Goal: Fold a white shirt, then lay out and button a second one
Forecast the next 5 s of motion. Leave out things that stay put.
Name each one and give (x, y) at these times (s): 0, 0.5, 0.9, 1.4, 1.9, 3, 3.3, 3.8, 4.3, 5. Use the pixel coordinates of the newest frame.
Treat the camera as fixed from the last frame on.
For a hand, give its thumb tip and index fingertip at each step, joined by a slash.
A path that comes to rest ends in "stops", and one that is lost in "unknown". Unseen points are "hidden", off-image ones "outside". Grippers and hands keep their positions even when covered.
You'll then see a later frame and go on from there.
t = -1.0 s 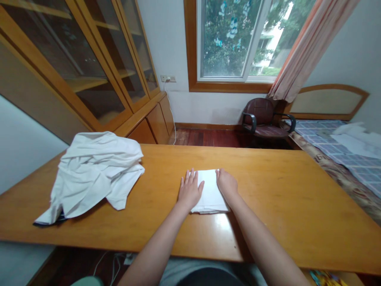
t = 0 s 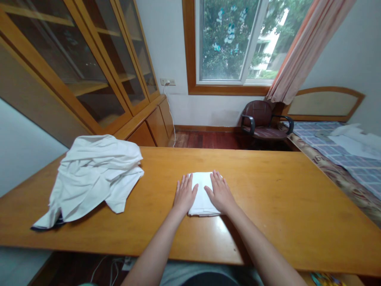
folded white shirt: (205, 194) (205, 194) (208, 193) (215, 190) (265, 185) (293, 185) stops
left hand: (196, 186)/(192, 175) (197, 187)/(197, 176) (181, 183)/(184, 174) (178, 185)/(180, 177) (178, 185)/(180, 179) (178, 185)/(181, 180) (179, 185)/(181, 180) (179, 185)/(181, 180) (178, 185)/(181, 180) (99, 164)/(94, 154)
right hand: (206, 187)/(211, 175) (208, 187)/(213, 174) (197, 190)/(198, 177) (196, 193)/(200, 177) (245, 184)/(247, 173) (273, 187)/(267, 176) (274, 187)/(268, 177) (272, 187)/(267, 177) (265, 187)/(262, 179) (247, 189)/(242, 181)

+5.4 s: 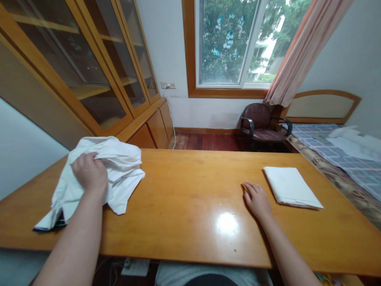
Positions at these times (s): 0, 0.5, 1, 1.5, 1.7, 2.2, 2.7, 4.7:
crumpled white button-up shirt: (101, 168) (114, 169) (199, 185) (202, 190) (212, 189) (209, 187) (209, 189) (188, 181)
left hand: (99, 160)/(100, 154) (162, 167)/(167, 162) (216, 220)/(223, 211) (179, 190)/(179, 181) (176, 190)/(176, 190) (152, 176)/(151, 177) (167, 179)/(169, 169) (163, 155)/(166, 156)
right hand: (246, 190)/(242, 185) (245, 191)/(241, 185) (233, 187)/(232, 179) (234, 178)/(231, 181) (254, 174)/(251, 176) (267, 175)/(266, 175) (242, 183)/(250, 167) (236, 177)/(236, 173)

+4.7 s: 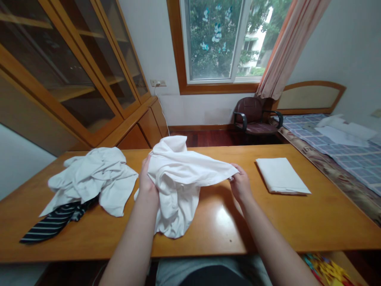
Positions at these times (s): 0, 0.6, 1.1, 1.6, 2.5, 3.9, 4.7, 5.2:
crumpled white button-up shirt: (180, 178) (182, 183) (183, 187) (198, 181) (199, 182) (194, 185) (181, 191) (190, 199)
left hand: (152, 154)/(156, 155) (161, 159)/(160, 154) (191, 167)/(192, 154) (166, 184)/(168, 175) (161, 179)/(164, 176) (195, 170)/(189, 156) unknown
right hand: (228, 171)/(227, 167) (233, 164)/(234, 171) (230, 167)/(228, 166) unknown

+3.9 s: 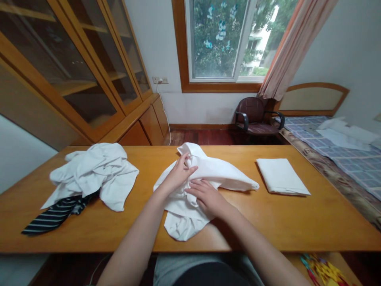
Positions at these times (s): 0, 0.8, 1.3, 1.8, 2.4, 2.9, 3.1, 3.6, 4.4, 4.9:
crumpled white button-up shirt: (194, 183) (181, 188) (190, 196) (207, 185) (181, 190) (178, 190) (177, 192) (182, 189) (181, 192) (189, 182)
right hand: (198, 198)/(186, 191) (232, 176)/(227, 171) (199, 188)/(199, 174) (232, 170)/(230, 168) (225, 182)/(220, 170) (214, 177)/(220, 163) (216, 176)/(219, 163) (226, 176)/(224, 166) (224, 179)/(218, 177) (253, 164)/(249, 159)

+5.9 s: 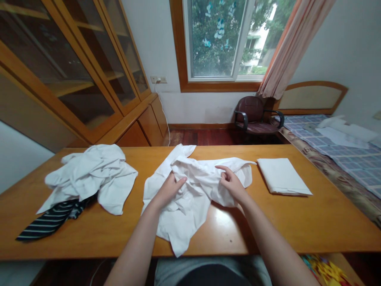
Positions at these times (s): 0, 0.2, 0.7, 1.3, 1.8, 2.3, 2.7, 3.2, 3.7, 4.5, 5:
crumpled white button-up shirt: (192, 189) (192, 188) (194, 201) (196, 202) (196, 203) (197, 203) (198, 204) (197, 203) (196, 193) (197, 196) (197, 198)
left hand: (186, 177)/(184, 171) (178, 173)/(180, 172) (184, 181)/(188, 180) (180, 176)/(176, 174) (196, 206)/(200, 196) (179, 188)/(177, 187) (187, 209)/(187, 197) (175, 198)/(178, 193) (144, 164)/(148, 162) (188, 181)/(188, 171) (183, 188)/(187, 190)
right hand: (221, 181)/(216, 169) (235, 171)/(230, 164) (209, 193)/(206, 176) (220, 169)/(228, 180) (227, 162)/(229, 169) (228, 172)/(228, 173) (231, 173)/(231, 173) (235, 176)/(235, 173) (249, 156)/(249, 156) (210, 179)/(210, 164) (213, 185)/(208, 166)

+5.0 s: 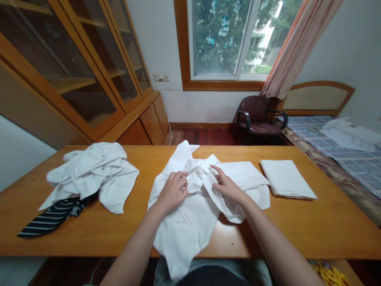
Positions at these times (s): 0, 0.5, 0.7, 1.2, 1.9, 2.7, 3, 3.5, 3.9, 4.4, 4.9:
crumpled white button-up shirt: (199, 199) (200, 203) (199, 203) (201, 205) (201, 206) stops
left hand: (185, 189)/(189, 190) (195, 175)/(198, 172) (201, 176)/(203, 170) (198, 179)/(197, 182) (200, 180)/(202, 179) (199, 187)/(200, 183) (198, 188)/(200, 183) (199, 187)/(201, 185) (200, 186)/(200, 186) stops
right hand: (215, 186)/(210, 167) (213, 172)/(211, 173) (208, 174)/(202, 168) (212, 180)/(212, 181) (207, 186)/(206, 187) (208, 185)/(207, 187) (206, 184)/(205, 186) (206, 188)/(206, 187) stops

